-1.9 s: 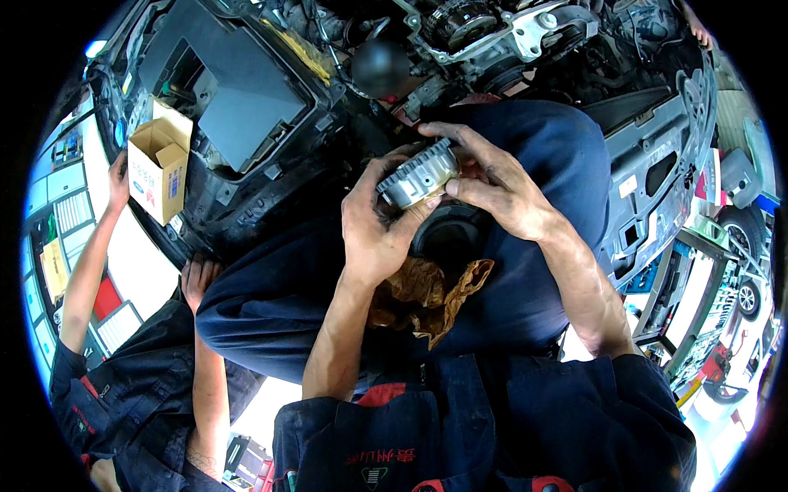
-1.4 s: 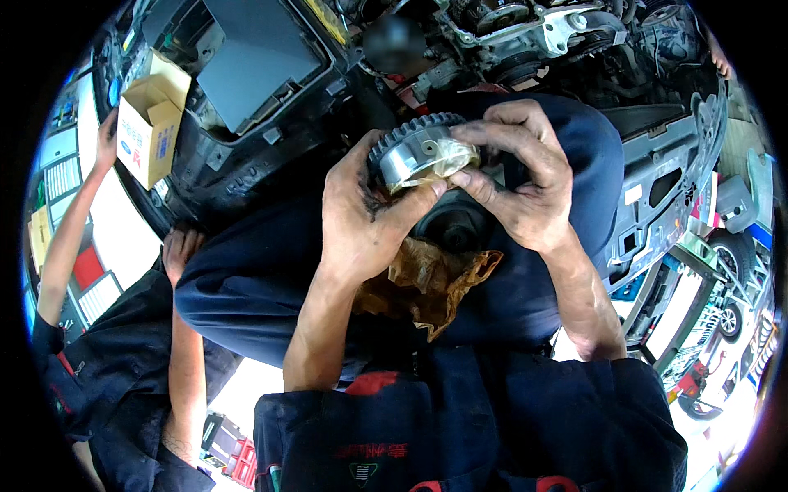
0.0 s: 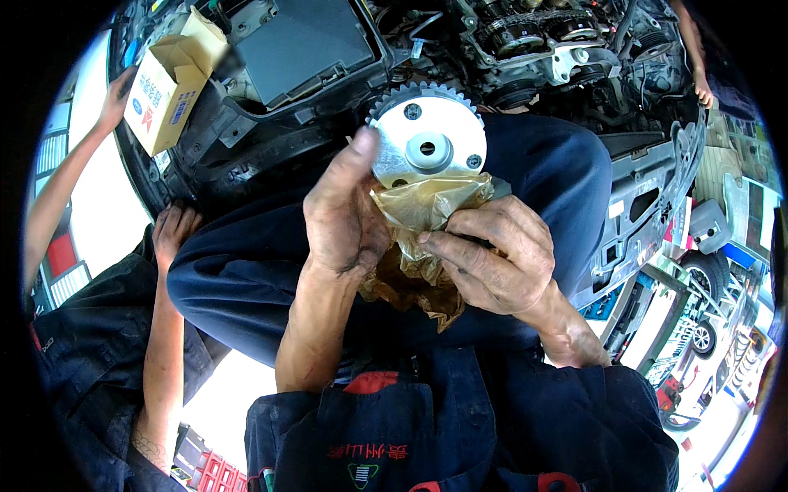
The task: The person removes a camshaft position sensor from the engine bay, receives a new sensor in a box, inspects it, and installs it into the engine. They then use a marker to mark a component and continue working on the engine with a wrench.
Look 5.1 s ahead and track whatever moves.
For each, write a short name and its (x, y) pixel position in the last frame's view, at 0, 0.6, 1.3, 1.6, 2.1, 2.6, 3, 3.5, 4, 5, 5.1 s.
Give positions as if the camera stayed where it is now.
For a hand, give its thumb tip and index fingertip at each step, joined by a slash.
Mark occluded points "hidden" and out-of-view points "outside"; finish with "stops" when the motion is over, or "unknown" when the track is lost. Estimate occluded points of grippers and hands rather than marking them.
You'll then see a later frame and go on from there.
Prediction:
silver toothed camshaft gear: (427, 140) (432, 144) (439, 145) (451, 155) (445, 158) (456, 175) (451, 177) (446, 174) (443, 185) stops
left hand: (366, 136)/(409, 126) (390, 160)/(424, 140) (368, 149)/(423, 141) (382, 162)/(438, 143) (466, 196)/(437, 142) (452, 206)/(443, 152) (446, 204)/(442, 156) (438, 205)/(438, 160) (433, 205)/(433, 165) (429, 204)/(429, 169) (429, 204)/(428, 170)
right hand: (436, 247)/(431, 236) (436, 256)/(427, 242) (437, 250)/(433, 229) (473, 215)/(490, 186) (516, 209)/(539, 153) (476, 190)/(478, 121) (467, 193)/(471, 129) (464, 187)/(461, 135) (502, 113)/(514, 55) (503, 102)/(513, 51) (501, 102)/(513, 52)

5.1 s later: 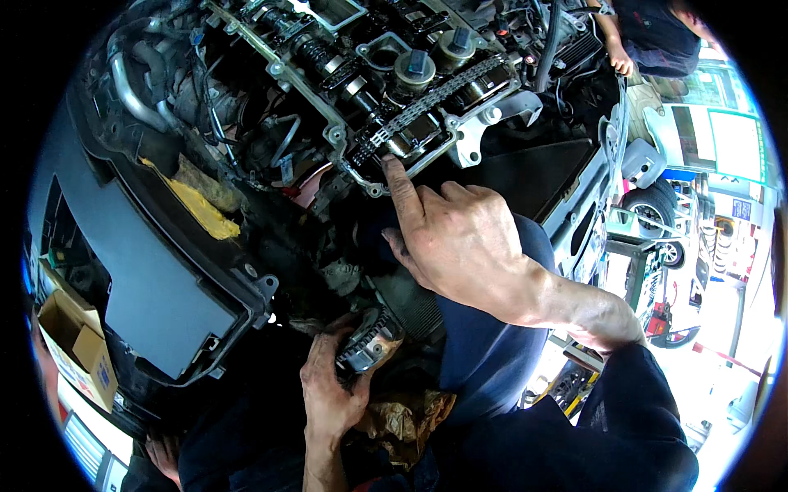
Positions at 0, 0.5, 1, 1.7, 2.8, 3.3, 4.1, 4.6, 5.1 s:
silver toothed camshaft gear: (368, 342) (361, 341) (364, 335) (345, 328) (348, 325) (356, 333) (357, 325) (360, 324) (372, 319)
left hand: (367, 362)/(352, 329) (360, 358)/(344, 322) (369, 347)/(352, 316) (361, 339)/(327, 315) (358, 338)/(332, 315) (368, 341)/(341, 317) (368, 335)/(346, 313) (370, 336)/(350, 309) (378, 335)/(352, 309)
right hand: (405, 232)/(403, 160) (417, 227)/(399, 162) (398, 223)/(389, 159) (377, 219)/(370, 151) (426, 111)/(408, 100) (436, 99)/(415, 92) (357, 267)/(362, 251) (384, 281)/(381, 272) (396, 291)/(392, 269)

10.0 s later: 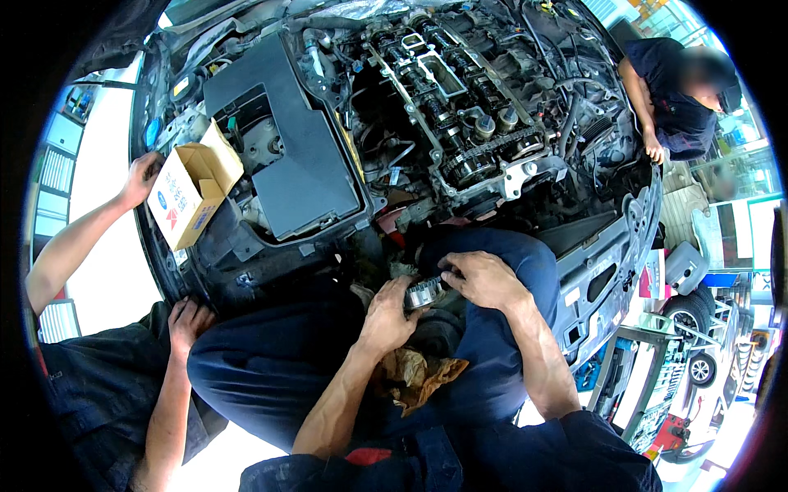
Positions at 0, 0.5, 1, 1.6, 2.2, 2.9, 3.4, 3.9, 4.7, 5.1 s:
silver toothed camshaft gear: (425, 293) (425, 292) (423, 292) (422, 292) (418, 292) (387, 278) (390, 278) (409, 283) stops
left hand: (423, 308)/(414, 279) (421, 307)/(409, 277) (422, 309)/(409, 279) (420, 306)/(410, 277) (415, 304)/(407, 278) (403, 292)/(384, 266) (408, 291)/(392, 263) (412, 299)/(402, 265) stops
right hand: (447, 277)/(448, 264) (447, 275)/(447, 262) (445, 275)/(447, 263) (445, 273)/(448, 264) (443, 272)/(444, 263) (395, 286)/(402, 251) (400, 279)/(395, 250) (420, 286)/(412, 256) stops

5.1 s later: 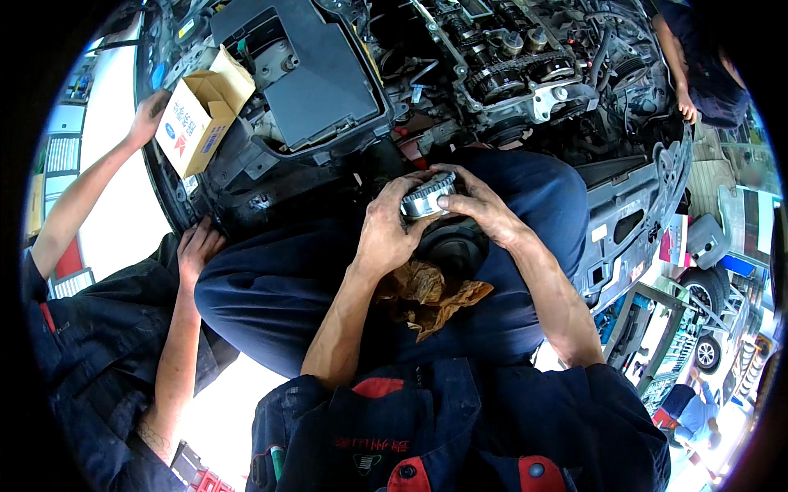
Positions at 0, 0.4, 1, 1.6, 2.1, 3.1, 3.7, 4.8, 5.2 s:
silver toothed camshaft gear: (427, 197) (428, 196) (417, 188) (408, 184) (406, 192) (411, 249) hidden hidden hidden
crumpled brown wrapping paper: (428, 298) (428, 298) (428, 298) (428, 298) (428, 298) (461, 258) (421, 237) (426, 255) (362, 162)
left hand: (433, 213)/(423, 182) (432, 214)/(425, 182) (421, 208)/(410, 179) (371, 171)/(410, 168) (368, 170)/(409, 170) (400, 248)/(407, 230) (408, 244)/(405, 221) (447, 234)/(441, 198) (325, 126)/(332, 118)
right hand: (441, 199)/(434, 171) (443, 202)/(433, 170) (439, 205)/(433, 167) (438, 209)/(434, 170) (446, 216)/(436, 183) (482, 219)/(478, 213) (474, 274)/(446, 245) (433, 266)/(427, 205) (381, 220)/(401, 97)

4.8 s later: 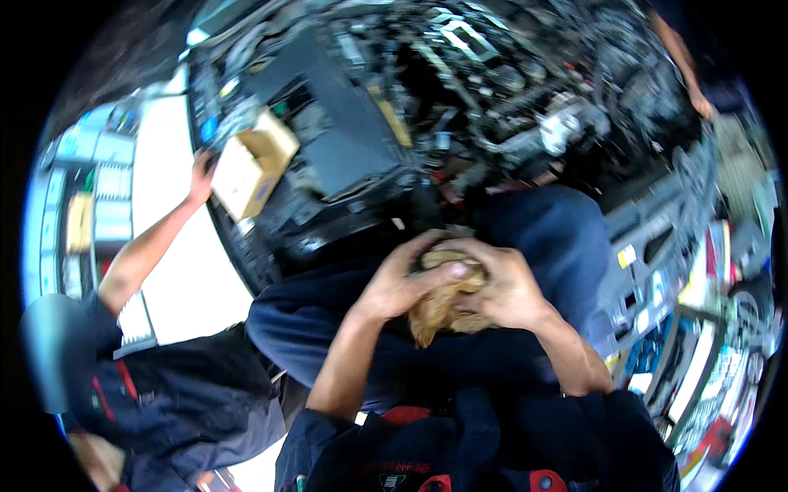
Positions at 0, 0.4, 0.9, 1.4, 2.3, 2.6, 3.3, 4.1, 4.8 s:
crumpled brown wrapping paper: (448, 290) (377, 215) (274, 110) (264, 114) (223, 155) hidden hidden hidden hidden
small cardboard parts box: (251, 166) (251, 166) (259, 165) (272, 163) (261, 163) (253, 164) (206, 195) hidden hidden
left hand: (464, 270)/(462, 238) (350, 184)/(358, 176) (225, 137)/(207, 136) (237, 120)/(237, 128) (204, 139)/(214, 143) (199, 150)/(203, 148) (171, 166)/(172, 160) (482, 69)/(479, 56) (525, 86)/(524, 70)
right hand: (455, 299)/(446, 246) (399, 260)/(411, 155) (270, 109)/(292, 82) (262, 117)/(278, 94) (229, 164)/(224, 145) (235, 179)/(239, 180) (671, 253)/(676, 243) (656, 281)/(664, 274) (659, 285)/(669, 278)

